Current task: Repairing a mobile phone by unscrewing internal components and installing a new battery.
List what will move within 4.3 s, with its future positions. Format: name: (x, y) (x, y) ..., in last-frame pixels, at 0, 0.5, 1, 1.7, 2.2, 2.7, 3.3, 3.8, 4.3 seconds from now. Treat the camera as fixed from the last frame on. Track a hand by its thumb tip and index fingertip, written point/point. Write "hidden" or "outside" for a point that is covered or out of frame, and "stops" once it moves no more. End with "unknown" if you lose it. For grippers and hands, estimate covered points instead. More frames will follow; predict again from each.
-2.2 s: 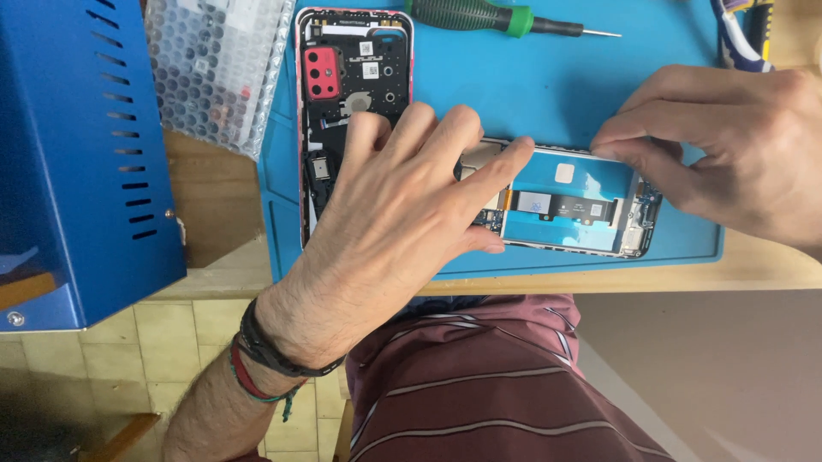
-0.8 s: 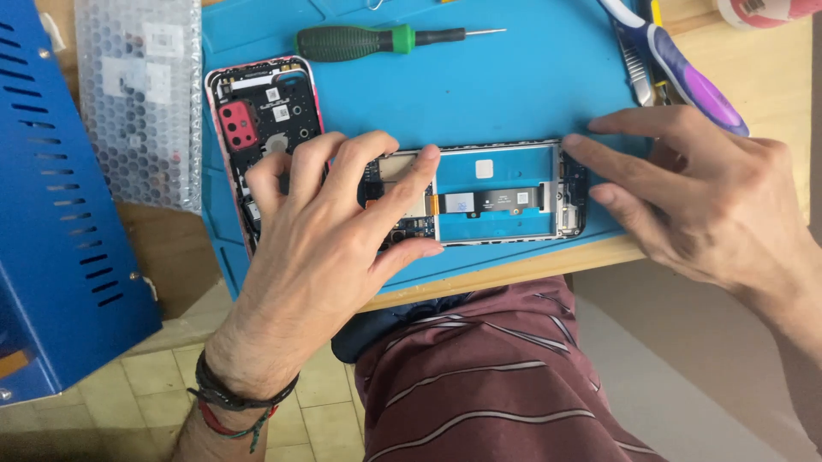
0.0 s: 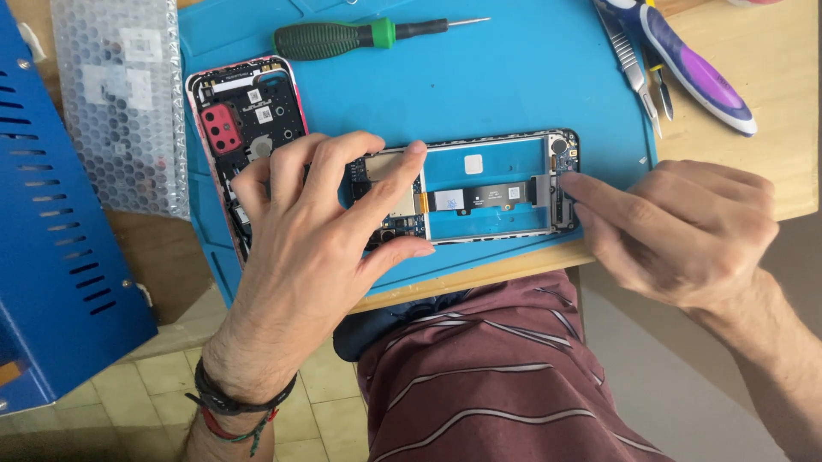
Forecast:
left hand: (431, 253)/(415, 151) (434, 249)/(418, 152) (433, 251)/(416, 154) (433, 250)/(416, 156) (435, 252)/(416, 155) (433, 253)/(416, 156) (431, 254)/(412, 151) (543, 186)/(572, 161) (548, 235)/(569, 158)
right hand: (593, 188)/(574, 178) (580, 190)/(566, 171) (581, 182)/(569, 166) (580, 177)/(569, 165) (588, 164)/(570, 163) (572, 192)/(559, 168) (588, 199)/(579, 172) (603, 221)/(581, 207) (603, 220)/(584, 201)

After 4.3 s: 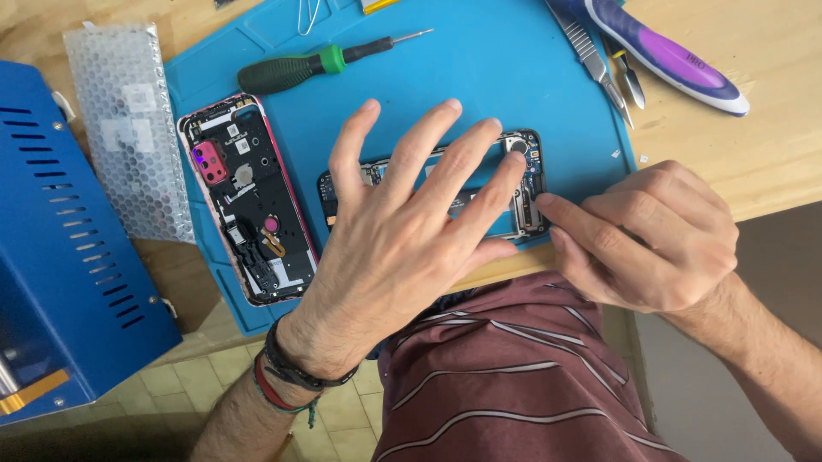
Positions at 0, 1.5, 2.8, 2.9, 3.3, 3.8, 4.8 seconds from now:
opened phone chassis with circuit board: (434, 196) (426, 198) (366, 226) (378, 223) (407, 215) (314, 272) (307, 256)
white phone battery with yellow edges: (378, 4) (378, 4) outside outside outside (467, 200) (446, 235)
left hand: (515, 237)/(509, 163) (531, 273)/(463, 228) (452, 246)/(452, 232) (454, 238)/(458, 223) (510, 274)/(466, 212) (369, 282)/(378, 265) (305, 306)/(297, 283)
right hand: (561, 221)/(543, 202) (565, 213)/(560, 209) (379, 0)/outside outside outside (562, 221)/(572, 150) (478, 263)/(441, 205)

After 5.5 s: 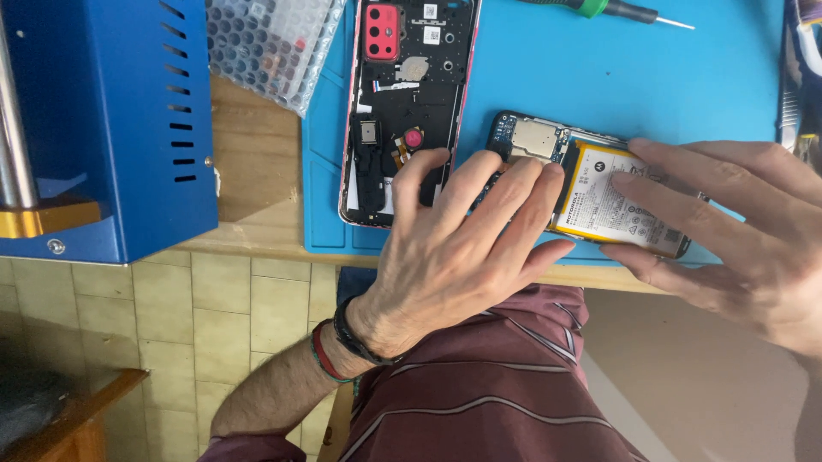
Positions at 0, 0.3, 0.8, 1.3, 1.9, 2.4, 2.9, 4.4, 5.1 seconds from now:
left hand: (577, 234)/(548, 168) (587, 234)/(558, 157) (594, 230)/(561, 151) (585, 230)/(563, 155) (586, 236)/(568, 154) (586, 234)/(564, 156) (585, 237)/(567, 154) (587, 232)/(559, 148) (603, 225)/(555, 157)

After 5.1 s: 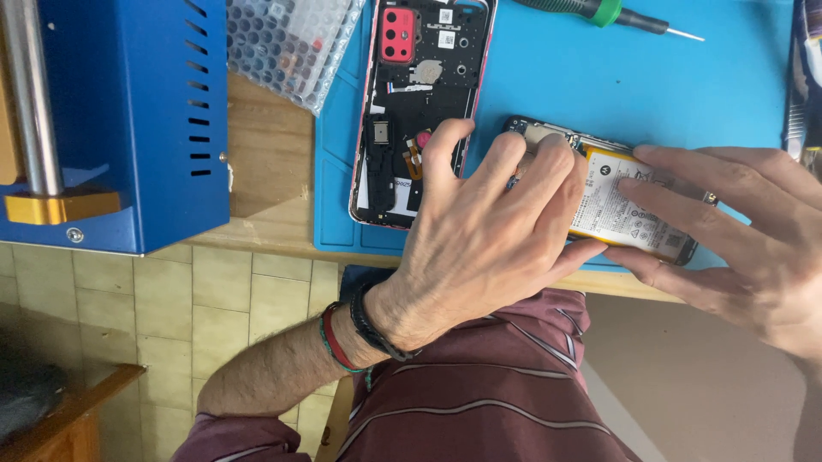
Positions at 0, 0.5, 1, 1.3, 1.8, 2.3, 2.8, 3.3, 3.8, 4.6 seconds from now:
pink fingerprint sensor with flex cable: (419, 146) (419, 146) (419, 146) (419, 146) (419, 146) (419, 146) (419, 147) (422, 132) (556, 220) (583, 286)
left hand: (611, 229)/(565, 160) (615, 228)/(557, 175) (593, 229)/(566, 152) (608, 243)/(576, 145) (609, 237)/(564, 160) (466, 257)/(440, 256) (429, 170)/(396, 171) (398, 137)/(395, 165) (532, 227)/(528, 233) (559, 282)/(560, 283)
right hand: (609, 246)/(629, 181) (607, 246)/(630, 182) (598, 237)/(623, 185) (598, 235)/(624, 185) (599, 231)/(635, 186) (617, 224)/(634, 196) (619, 218)/(632, 197) (620, 217)/(631, 199) (586, 258)/(637, 218) (565, 283)/(594, 267)

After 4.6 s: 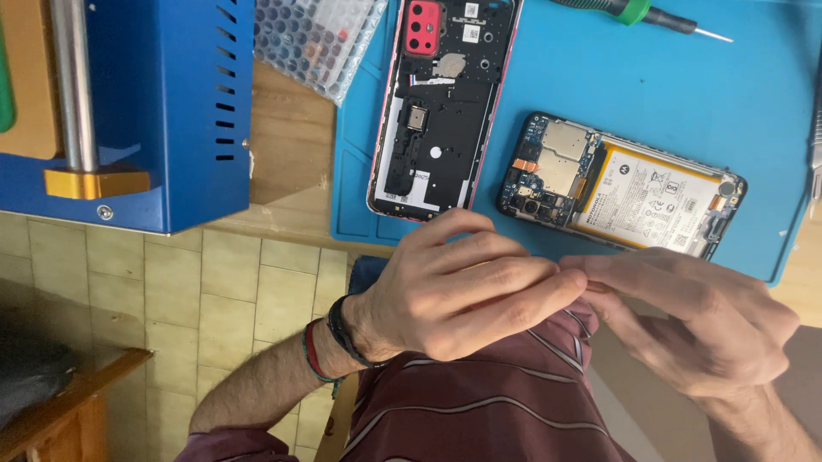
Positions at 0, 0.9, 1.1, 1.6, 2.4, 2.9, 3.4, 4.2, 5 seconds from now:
pink fingerprint sensor with flex cable: (593, 286) (591, 171) (577, 183) (569, 184) stops
left hand: (571, 279)/(572, 280) (557, 178)/(559, 180) (518, 179)/(523, 187) (528, 212)/(531, 212) (557, 217)/(551, 205) (540, 222)/(552, 205) (527, 213)/(526, 219) (538, 212)/(537, 219) (543, 217)/(554, 205)
right hand: (575, 282)/(605, 266) (604, 204)/(618, 201) (608, 202)/(598, 200) (607, 202)/(584, 201) (607, 211)/(582, 202) (609, 210)/(583, 200) (605, 208)/(579, 203) (606, 203)/(583, 198) (594, 196)/(582, 198)

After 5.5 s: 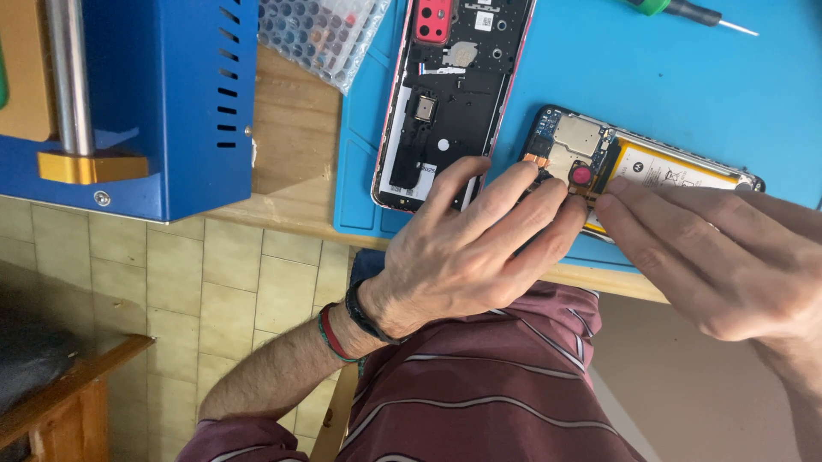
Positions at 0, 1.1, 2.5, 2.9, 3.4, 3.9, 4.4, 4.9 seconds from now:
left hand: (560, 219)/(572, 200) (552, 218)/(553, 217) (559, 215)/(571, 201) (564, 217)/(571, 200) (552, 227)/(556, 223) (565, 231)/(578, 207) (559, 236)/(557, 232) (566, 229)/(577, 208)
right hand: (626, 201)/(598, 196) (600, 211)/(594, 206) (601, 212)/(594, 206) (600, 215)/(593, 208) (606, 208)/(599, 203) stops

